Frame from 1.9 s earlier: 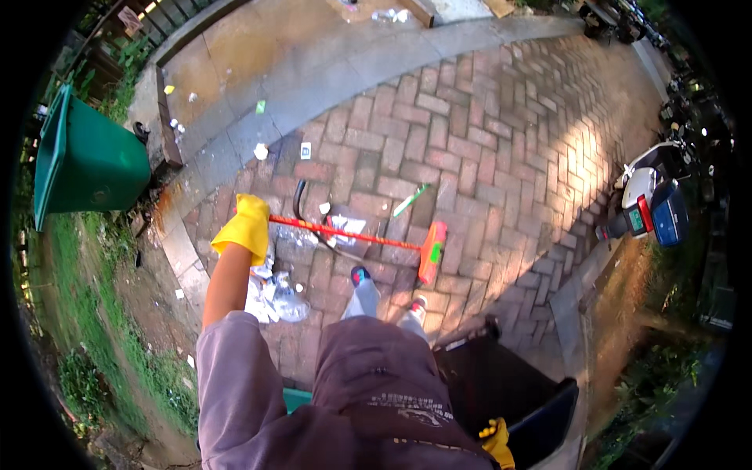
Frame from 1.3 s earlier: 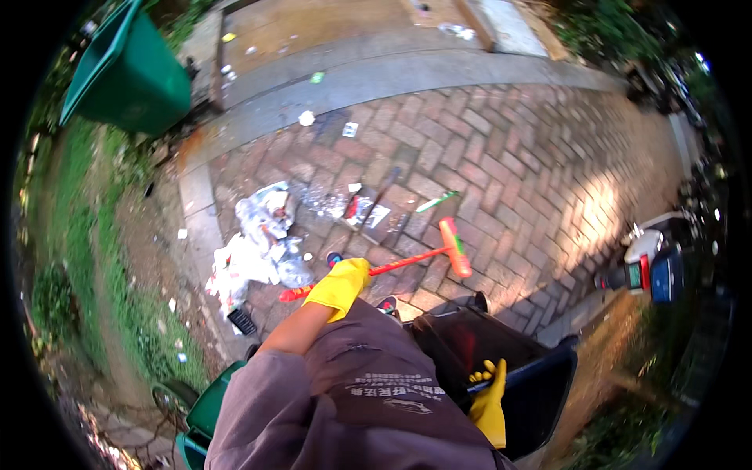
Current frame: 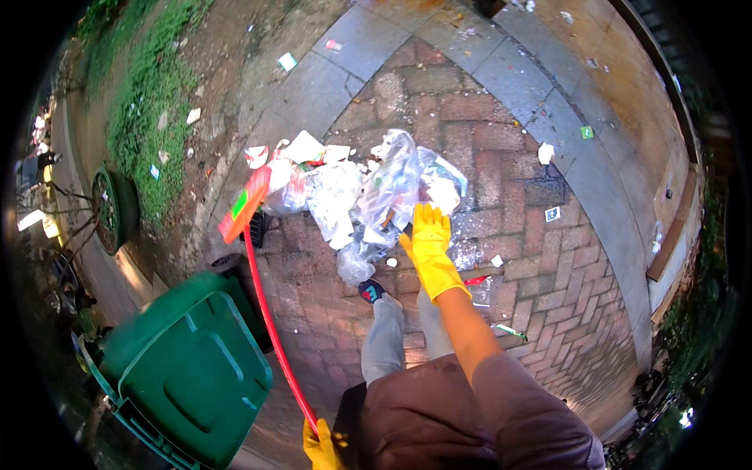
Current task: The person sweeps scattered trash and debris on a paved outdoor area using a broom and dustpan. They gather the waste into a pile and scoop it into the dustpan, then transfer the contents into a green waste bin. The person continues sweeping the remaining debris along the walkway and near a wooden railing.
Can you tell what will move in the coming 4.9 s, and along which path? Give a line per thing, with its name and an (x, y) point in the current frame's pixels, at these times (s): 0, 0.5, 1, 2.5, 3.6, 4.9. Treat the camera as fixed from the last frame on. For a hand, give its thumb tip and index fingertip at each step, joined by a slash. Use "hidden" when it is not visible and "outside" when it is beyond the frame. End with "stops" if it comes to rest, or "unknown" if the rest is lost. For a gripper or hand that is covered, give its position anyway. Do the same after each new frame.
red broom with green label: (263, 305) (295, 332) (302, 340) (304, 327) (308, 359) (308, 359)
clear plastic bag with orange scraps: (390, 182) (396, 187) (78, 254) hidden hidden hidden
clear plastic bag with dark food packaging: (441, 186) (441, 186) (441, 186) (441, 186) (415, 222) (438, 243)
left hand: (320, 420)/(310, 410) (316, 370)/(309, 361) (323, 380)/(320, 370) (345, 407)/(339, 398) (355, 225)/(324, 212) (448, 316)/(448, 300)
right hand: (405, 236)/(420, 205) (410, 177)/(408, 183) unknown

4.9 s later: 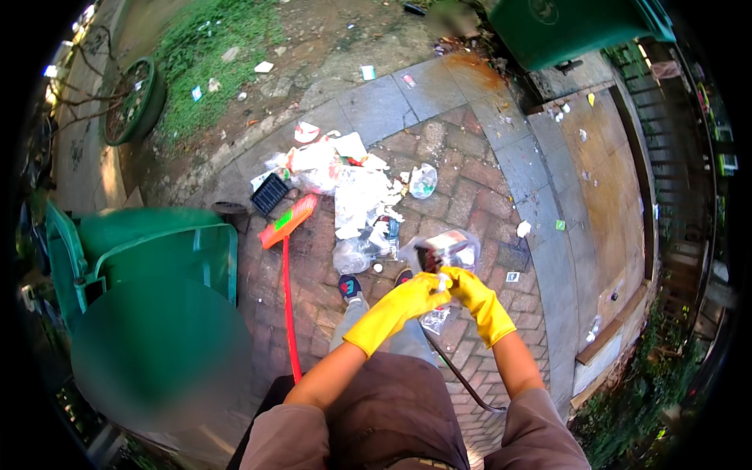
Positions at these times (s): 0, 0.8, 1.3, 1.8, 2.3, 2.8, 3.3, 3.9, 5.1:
red broom with green label: (289, 305) (289, 305) (289, 305) (289, 305) (289, 305) (289, 305) (278, 328) (248, 300) (224, 213)
long-handled metal dustpan: (435, 323) (435, 323) (435, 323) (435, 323) (435, 323) (435, 323) (435, 323) (440, 323) (337, 223)
clear plastic bag with dark food packaging: (442, 251) (437, 271) (440, 263) (425, 223) (408, 224) (31, 272) hidden hidden hidden
left hand: (445, 298)/(443, 290) (424, 319)/(410, 307) (435, 282)/(424, 280) (424, 276)/(415, 271) (408, 277)/(386, 269) (43, 297)/(47, 303) (287, 358)/(264, 335) (240, 333)/(241, 330) (204, 233)/(204, 226)
right hand: (446, 282)/(443, 278) (421, 338)/(419, 326) (440, 284)/(433, 267) (454, 265)/(438, 258) (428, 256)/(417, 253) unknown

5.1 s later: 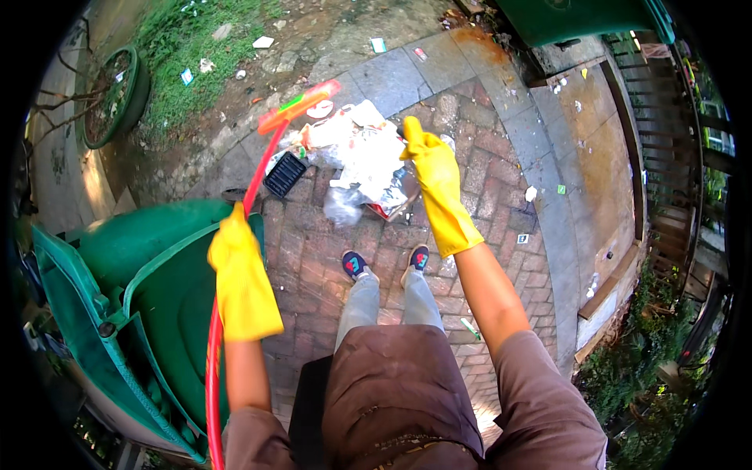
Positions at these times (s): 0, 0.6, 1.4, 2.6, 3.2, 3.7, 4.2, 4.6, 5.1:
red broom with green label: (250, 200) (316, 217) (260, 208) (369, 290) hidden (198, 445) (191, 429) outside (267, 229)
long-handled metal dustpan: (394, 197) (402, 191) (406, 190) (511, 434) hidden outside outside hidden (613, 298)
heap of white paper and plastic trash: (367, 153) (357, 174) (373, 171) (434, 181) hidden (126, 367) hidden hidden hidden
left hand: (241, 226)/(236, 217) (322, 218)/(316, 221) (299, 152)/(296, 152) (364, 361)/(349, 334) unknown
right hand: (406, 128)/(404, 155) (409, 138)/(405, 170) (422, 215)/(418, 203) (588, 206)/(562, 259) unknown

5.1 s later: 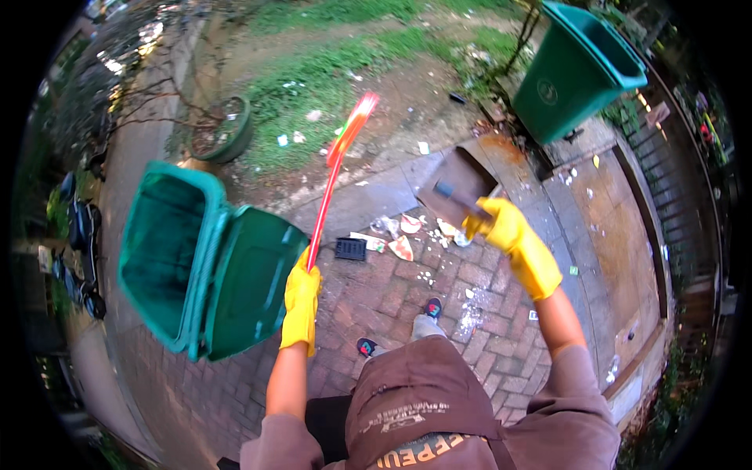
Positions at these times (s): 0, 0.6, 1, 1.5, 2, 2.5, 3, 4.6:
red broom with green label: (320, 229) (365, 288) (370, 253) (407, 289) (423, 283) (386, 302) (419, 244) (424, 284)
long-handled metal dustpan: (458, 186) (493, 285) (455, 250) (441, 235) (448, 236) (453, 240) (467, 239) (470, 252)
black plastic tray: (350, 248) (391, 245) (422, 239) (407, 232) (410, 243) (410, 243) (410, 243) (461, 251)
left hand: (306, 275)/(303, 255) (367, 301)/(364, 294) (370, 271)/(365, 260) (396, 312)/(395, 296) (422, 305)/(417, 291) (394, 317)/(384, 305) (413, 263)/(410, 245) (420, 304)/(415, 286)
right hand: (467, 218)/(466, 220) (490, 273)/(489, 277) (449, 240)/(445, 251) (432, 243)/(431, 248) (456, 263)/(458, 262) (457, 272)/(468, 275) (497, 255)/(491, 259) (488, 265)/(483, 263)

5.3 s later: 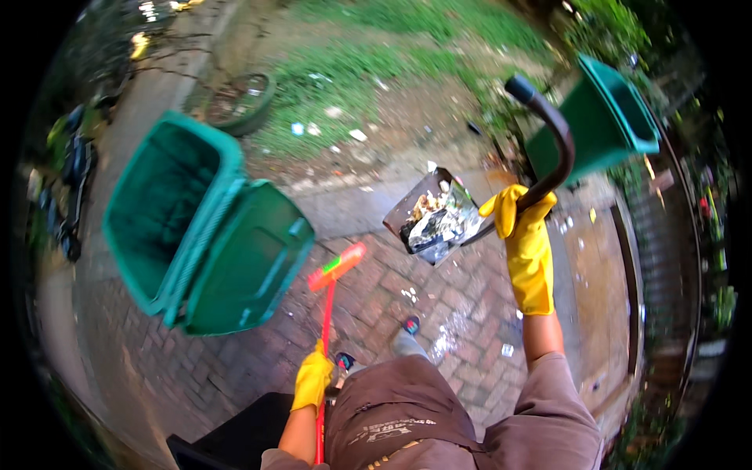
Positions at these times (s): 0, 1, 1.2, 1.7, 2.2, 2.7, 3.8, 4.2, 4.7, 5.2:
red broom with green label: (325, 331) (304, 365) (300, 357) (321, 342) (370, 321) (353, 314) (403, 160) (452, 197) (401, 141) (437, 168)
long-handled metal dustpan: (435, 216) (171, 172) (123, 183) (443, 231) (459, 361) (445, 374) (477, 266) (485, 227) (494, 168) (486, 157)
left hand: (329, 362)/(322, 342) (318, 393)/(317, 386) (315, 390)/(309, 373) (305, 365)/(301, 365) (340, 337)/(336, 336) (311, 332)/(310, 328) (392, 174)/(392, 166) (442, 200)/(442, 201) (393, 151)/(396, 142) (423, 173)/(424, 163)
right hand: (556, 212)/(510, 227) (292, 345)/(285, 318) (231, 371)/(227, 351) (468, 261)/(470, 245) (514, 371)/(501, 377) (500, 412)/(485, 417) (513, 303)/(500, 307) (525, 261)/(512, 265) (499, 176)/(492, 186) (498, 160)/(495, 170)

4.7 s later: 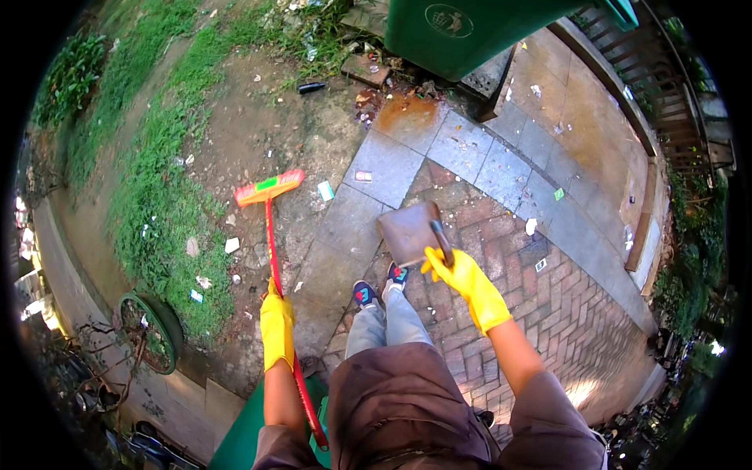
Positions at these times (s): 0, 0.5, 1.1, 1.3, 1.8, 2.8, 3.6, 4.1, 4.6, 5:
red broom with green label: (275, 270) (342, 277) (344, 279) (307, 291) (349, 283) (314, 288) (331, 295) (234, 378) (211, 361) (198, 366)
long-handled metal dustpan: (411, 233) (381, 203) (346, 202) (317, 196) (336, 207) (336, 184) (309, 228) (207, 284) (169, 304) (165, 294)
small pink packet: (363, 176) (353, 174) (342, 172) (338, 171) (347, 174) hidden hidden (267, 232) (216, 267) (216, 264)
small white and teal packet: (325, 190) hidden hidden hidden (332, 186) (330, 186) (344, 208) (277, 245) (244, 259) (223, 269)
left hand: (284, 297)/(273, 278) (340, 317)/(325, 292) (351, 325)/(336, 300) (322, 327)/(302, 305) (357, 325)/(341, 303) (327, 305)/(305, 288) (353, 331)/(334, 317) (243, 379)/(232, 377) (221, 372)/(215, 366) (214, 385)/(208, 379)
right hand: (429, 254)/(431, 271) (402, 196)/(410, 207) (341, 157)/(344, 169) (336, 173)/(343, 190) (333, 182)/(340, 191) (323, 168)/(315, 164) (311, 191)/(306, 189) (212, 266)/(215, 263) (170, 306)/(168, 306) (171, 279)/(167, 278)

